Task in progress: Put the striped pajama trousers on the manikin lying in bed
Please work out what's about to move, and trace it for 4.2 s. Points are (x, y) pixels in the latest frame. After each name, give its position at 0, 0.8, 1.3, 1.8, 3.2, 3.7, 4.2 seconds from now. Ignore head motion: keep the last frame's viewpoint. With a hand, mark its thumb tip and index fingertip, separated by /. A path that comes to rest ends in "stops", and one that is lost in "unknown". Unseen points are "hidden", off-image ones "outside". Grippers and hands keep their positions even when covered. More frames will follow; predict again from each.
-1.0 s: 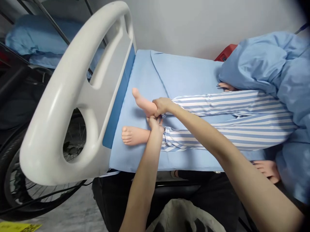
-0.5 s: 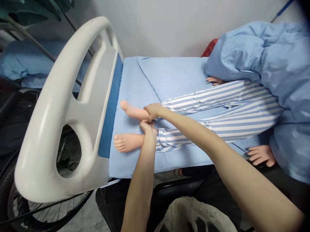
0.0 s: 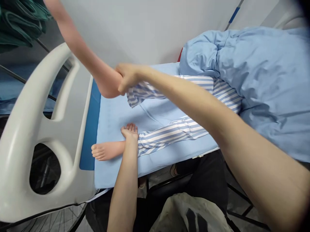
manikin's right leg in striped pajamas: (145, 92) (161, 100) (169, 104) stops
manikin's left leg in striped pajamas: (177, 131) (177, 131) (177, 131) (177, 131) (186, 139) (204, 155) (245, 137)
left hand: (124, 127)/(129, 123) (122, 127)/(126, 123) (123, 127)/(128, 122) (118, 142)/(116, 137) (125, 160)/(122, 158) (67, 147)/(82, 121) (60, 151)/(91, 125)

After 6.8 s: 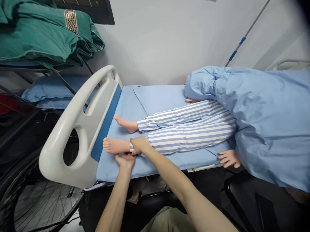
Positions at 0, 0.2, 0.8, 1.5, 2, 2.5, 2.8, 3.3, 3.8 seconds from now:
manikin's left leg in striped pajamas: (177, 139) (173, 138) (174, 140) (164, 121) (168, 109) (175, 138) (172, 138) stops
left hand: (117, 149)/(123, 145) (121, 152)/(124, 149) (121, 152)/(125, 149) (110, 110)/(120, 101) (106, 91)/(124, 78) (113, 146)/(121, 143) (118, 151)/(125, 147) (117, 150)/(125, 149) (120, 149)/(125, 147)
right hand: (131, 154)/(131, 141) (131, 154)/(132, 142) (131, 154)/(132, 141) (133, 104)/(137, 97) (143, 81)/(146, 80) (130, 146)/(131, 137) (131, 152)/(132, 140) stops

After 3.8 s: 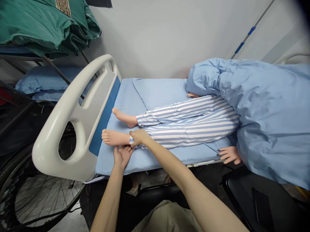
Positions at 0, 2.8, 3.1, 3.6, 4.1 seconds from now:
manikin's right leg in striped pajamas: (170, 112) (175, 110) (175, 110) (174, 105) (180, 104)
manikin's left leg in striped pajamas: (174, 135) (181, 131) stops
left hand: (120, 144)/(125, 142) (143, 122)/(141, 116) (146, 121)/(144, 116) (142, 112)/(141, 106) (144, 120)/(142, 113)

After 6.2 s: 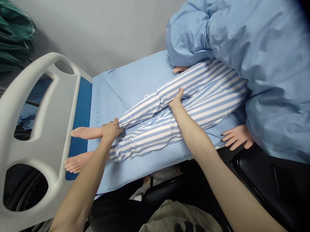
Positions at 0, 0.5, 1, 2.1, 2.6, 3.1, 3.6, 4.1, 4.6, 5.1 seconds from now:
manikin's right leg in striped pajamas: (160, 97) (159, 91) (166, 67) (160, 94) (160, 97) (160, 98) (163, 76) (169, 61) (163, 74) (160, 89)
left hand: (123, 129)/(117, 123) (125, 127)/(118, 122) (139, 124)/(134, 118) (124, 128)/(120, 121) (124, 128)/(120, 122) (125, 128)/(120, 122) (132, 123)/(125, 118) (139, 117)/(130, 113) (130, 126)/(122, 120) (119, 132)/(111, 125)
right hand: (180, 88)/(173, 87) (183, 88)/(176, 84) (191, 82)/(180, 82) unknown

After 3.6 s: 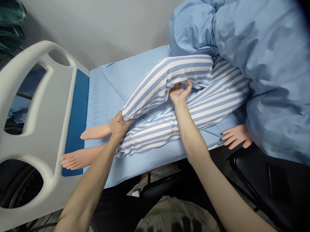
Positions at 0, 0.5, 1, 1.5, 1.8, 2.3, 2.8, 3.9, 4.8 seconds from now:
manikin's right leg in striped pajamas: (165, 73) (171, 57) (164, 70) (160, 86) (160, 91) (159, 95) (153, 94) stops
manikin's left leg in striped pajamas: (165, 128) (165, 128) (165, 128) (165, 128) (165, 128) (165, 128) (165, 128) (163, 127) (172, 123)
left hand: (131, 120)/(124, 115) (138, 114)/(129, 109) (129, 122)/(121, 117) (117, 128)/(110, 121) (115, 128)/(108, 120) (114, 126)/(106, 117) (128, 145)/(126, 136) (126, 153)/(124, 139) (125, 150)/(121, 141)
right hand: (188, 81)/(181, 81) (194, 77)/(184, 78) (187, 79)/(180, 80) (179, 85)/(174, 84) (177, 87)/(173, 85) (174, 89)/(171, 88) unknown

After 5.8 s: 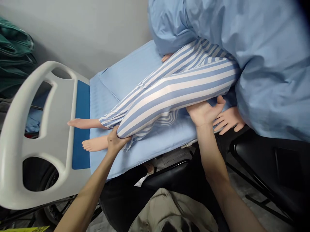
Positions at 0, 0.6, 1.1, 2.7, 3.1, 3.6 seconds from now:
manikin's left leg in striped pajamas: (165, 95) (165, 96) (166, 108) (172, 92) (171, 99) (169, 108)
right hand: (219, 94)/(207, 86) (217, 97)/(208, 87) (205, 103)/(200, 97) (224, 106)/(216, 97) (221, 104)/(219, 96) (209, 103)/(200, 96)

